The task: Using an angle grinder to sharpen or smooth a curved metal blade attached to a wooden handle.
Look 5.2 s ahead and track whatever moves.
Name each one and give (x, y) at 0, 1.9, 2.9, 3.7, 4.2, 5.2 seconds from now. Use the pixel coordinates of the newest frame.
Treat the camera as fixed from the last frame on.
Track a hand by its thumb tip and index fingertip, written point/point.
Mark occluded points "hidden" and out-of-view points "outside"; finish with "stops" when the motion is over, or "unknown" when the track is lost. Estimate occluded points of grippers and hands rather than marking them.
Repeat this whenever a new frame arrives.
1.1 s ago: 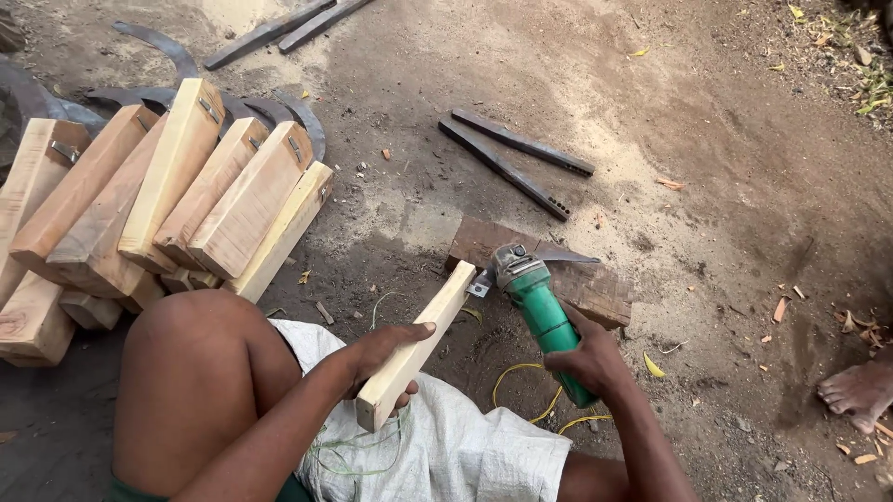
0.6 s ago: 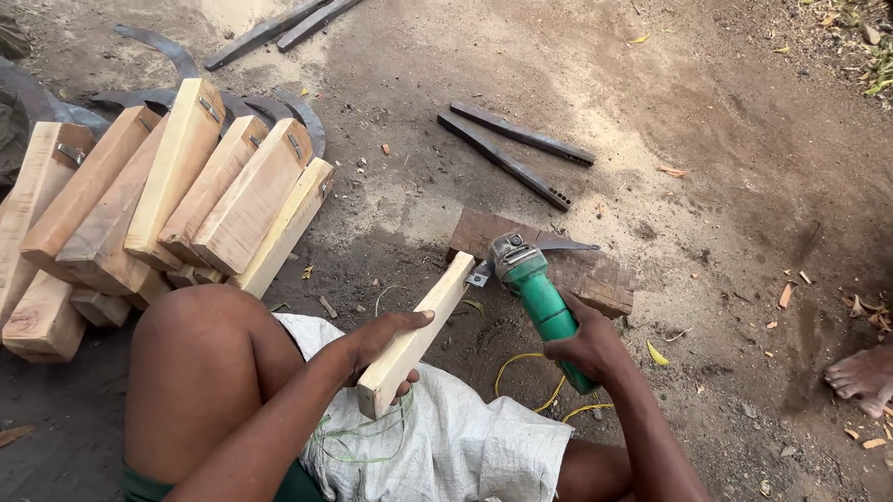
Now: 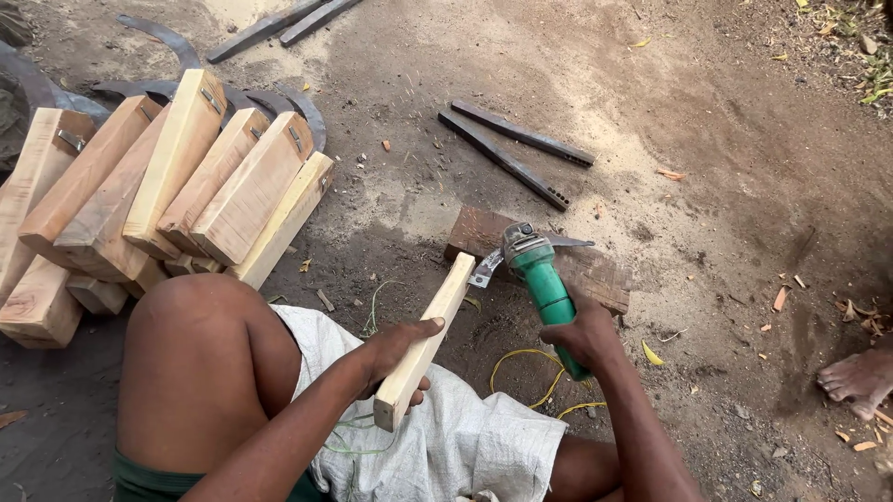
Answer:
green angle grinder: (546, 293) (556, 282) (558, 269) (557, 274) (546, 279) (535, 292)
curved blade with wooden handle: (426, 337) (432, 332) (437, 358) (438, 357) (439, 357) (429, 349)
left hand: (437, 321)/(423, 340) (428, 387)/(424, 379) (445, 404)/(415, 377) (447, 397)/(417, 376) (445, 397)/(420, 380) (441, 384)/(437, 385)
right hand: (548, 335)/(566, 278) (550, 316)/(574, 264) (554, 311)/(573, 273) (549, 312)/(568, 277) (544, 327)/(559, 276) (542, 344)/(547, 290)

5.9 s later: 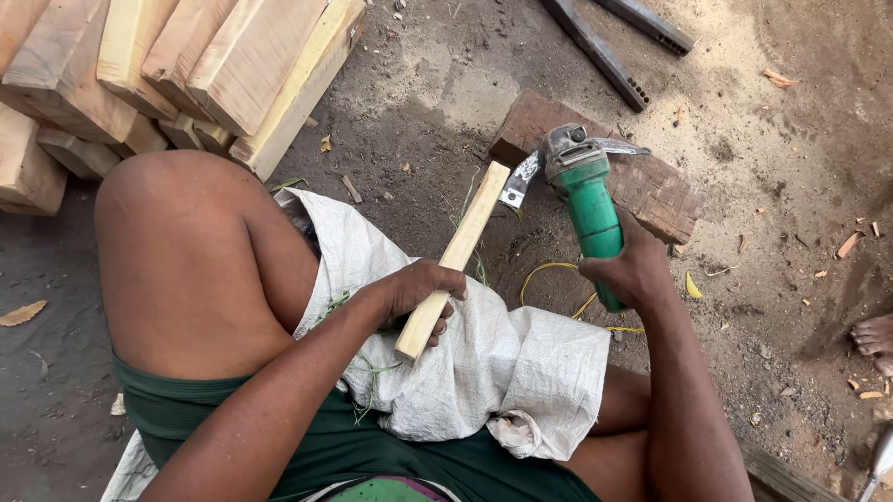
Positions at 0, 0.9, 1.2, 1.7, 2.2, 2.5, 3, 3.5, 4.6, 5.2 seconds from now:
green angle grinder: (589, 212) (595, 212) (603, 209) (595, 211) (617, 194) (612, 200) (635, 199) (628, 172) (568, 202) (603, 184)
curved blade with wooden handle: (453, 258) (450, 261) (453, 265) (453, 275) (451, 273) (447, 275) (444, 282) (450, 272) (447, 272) (443, 264)
left hand: (462, 297)/(457, 298) (457, 300)/(454, 303) (461, 304)/(456, 305) (468, 310)/(460, 312) (465, 312)/(457, 314) (457, 315)/(450, 314) (461, 327)/(418, 301) (465, 325)/(418, 296) (458, 314)/(435, 302) (459, 304)/(448, 301)
right hand: (583, 277)/(608, 217) (587, 275)/(610, 217) (587, 271)/(613, 219) (589, 261)/(611, 210) (598, 249)/(625, 207) (593, 252)/(625, 206) (611, 243)/(634, 208) (605, 229)/(629, 186) (570, 258)/(595, 193) (588, 241)/(612, 196)

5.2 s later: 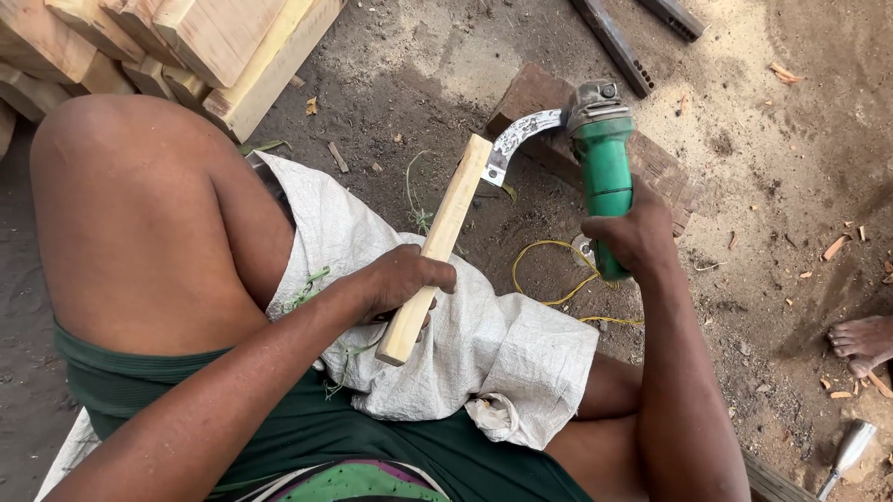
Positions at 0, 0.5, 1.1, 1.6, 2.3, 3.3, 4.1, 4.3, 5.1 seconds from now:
green angle grinder: (604, 174) (594, 170) (597, 178) (604, 180) (624, 176) (592, 177) (573, 208) (577, 193) (577, 196)
curved blade with wooden handle: (435, 247) (441, 247) (471, 270) (480, 282) (479, 282) (473, 271) (432, 249) (435, 245) (450, 268)
left hand: (449, 289)/(439, 286) (458, 283)/(452, 291) (497, 300)/(487, 308) (509, 317)/(489, 327) (507, 321)/(490, 331) (496, 303)/(489, 315) (438, 283)/(434, 288) (440, 281)/(437, 285) (468, 291)/(464, 297)
right hand: (586, 232)/(613, 187) (574, 237)/(601, 193) (579, 239)/(601, 197) (584, 235)/(609, 194) (595, 230)/(624, 200) (584, 237)/(603, 193) (573, 270)/(586, 209) (573, 261)/(589, 200) (575, 254)/(593, 198)

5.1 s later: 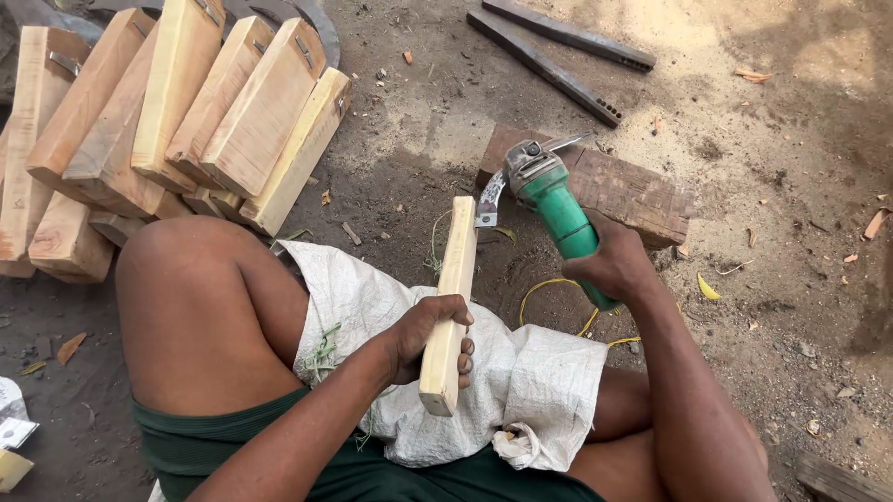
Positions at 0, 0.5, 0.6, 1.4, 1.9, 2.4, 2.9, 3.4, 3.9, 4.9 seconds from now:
green angle grinder: (561, 218) (566, 211) (565, 213) (596, 200) (594, 189) (549, 210) (544, 230) (558, 225) (547, 230) (548, 219)
curved blade with wooden handle: (451, 301) (463, 308) (462, 310) (451, 319) (444, 305) (447, 305) (443, 301) (427, 295) (426, 296) (440, 318)
left hand: (467, 319)/(469, 325) (481, 331)/(484, 334) (481, 329)/(484, 332) (474, 342)/(466, 342) (459, 340)/(437, 326) (467, 348)/(425, 328) (459, 340)/(428, 324) (439, 327)/(438, 328) (435, 324)/(436, 327) (455, 343)/(457, 348)
right hand: (569, 270)/(578, 216) (564, 267)/(581, 212) (565, 266)/(582, 213) (583, 243)/(609, 205) (583, 241)/(606, 203) (558, 266)/(567, 203) (568, 287)/(568, 222) (568, 278)/(573, 223) (564, 283)/(568, 226) (554, 277)/(566, 227)

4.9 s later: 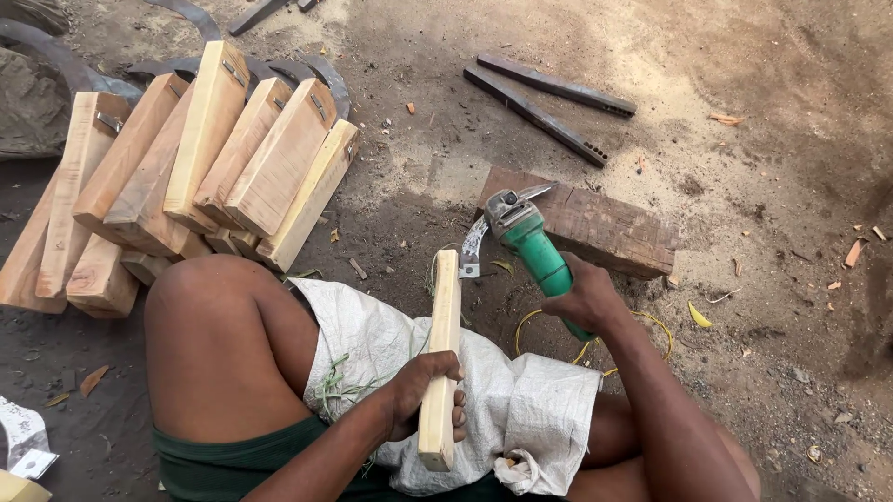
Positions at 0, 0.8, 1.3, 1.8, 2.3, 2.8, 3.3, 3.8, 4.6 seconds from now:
green angle grinder: (537, 257) (542, 258) (525, 257) (631, 229) (559, 252) (544, 267) (564, 265) (587, 265) (571, 258)
curved blade with wooden handle: (441, 354) (444, 363) (446, 366) (403, 279) (375, 181) (397, 185) (447, 136) (507, 100) (508, 116)
left hand: (456, 377)/(458, 383) (466, 378)/(466, 387) (468, 389)/(469, 399) (334, 233)/(414, 261) (330, 152)/(316, 130) (355, 149)/(344, 125) (435, 99)/(426, 72) (520, 66)/(513, 20) (522, 70)/(516, 23)
right hand: (546, 310)/(554, 264) (542, 304)/(557, 260) (532, 307)/(548, 267) (607, 273)/(621, 251) (554, 294)/(556, 270) (542, 301)/(542, 272) (562, 301)/(561, 275) (583, 299)/(584, 272) (567, 290)/(571, 264)

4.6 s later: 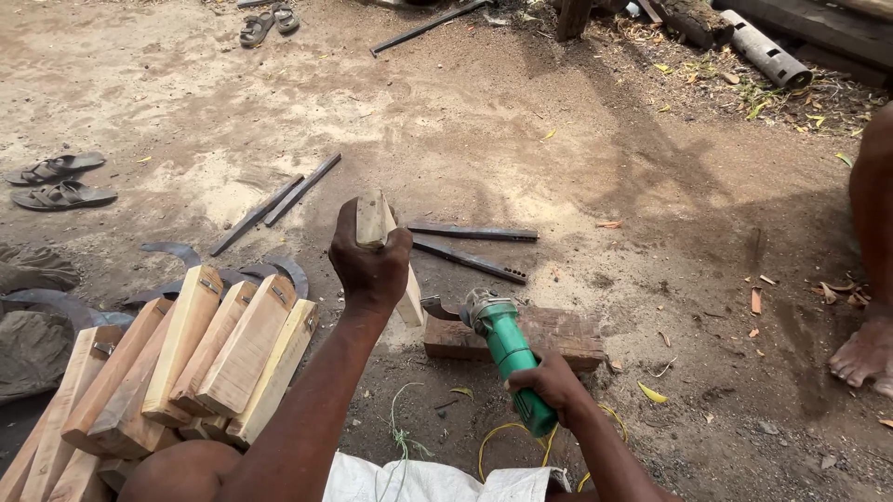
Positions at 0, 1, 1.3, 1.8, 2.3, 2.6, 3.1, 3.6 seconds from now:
green angle grinder: (511, 357) (560, 351) (564, 343) (521, 363) (518, 354) (517, 362) (529, 365) (520, 357)
curved blade with wooden handle: (395, 261) (454, 215) (365, 315) (407, 358) (418, 358) (415, 356) (411, 356) (413, 369)
left hand: (395, 230)/(382, 204) (469, 201)/(454, 162) (346, 277)/(339, 283) (364, 340)/(379, 341) (397, 344)/(404, 351) (397, 343)/(403, 347) (393, 342)/(398, 349) (398, 351)/(403, 354)
right hand: (512, 388)/(515, 363) (555, 381)/(566, 361) (560, 375)/(568, 352) (522, 398)/(535, 360) (515, 388)/(536, 358) (520, 402)/(536, 371) (522, 411)/(543, 381) (516, 396)/(543, 372)

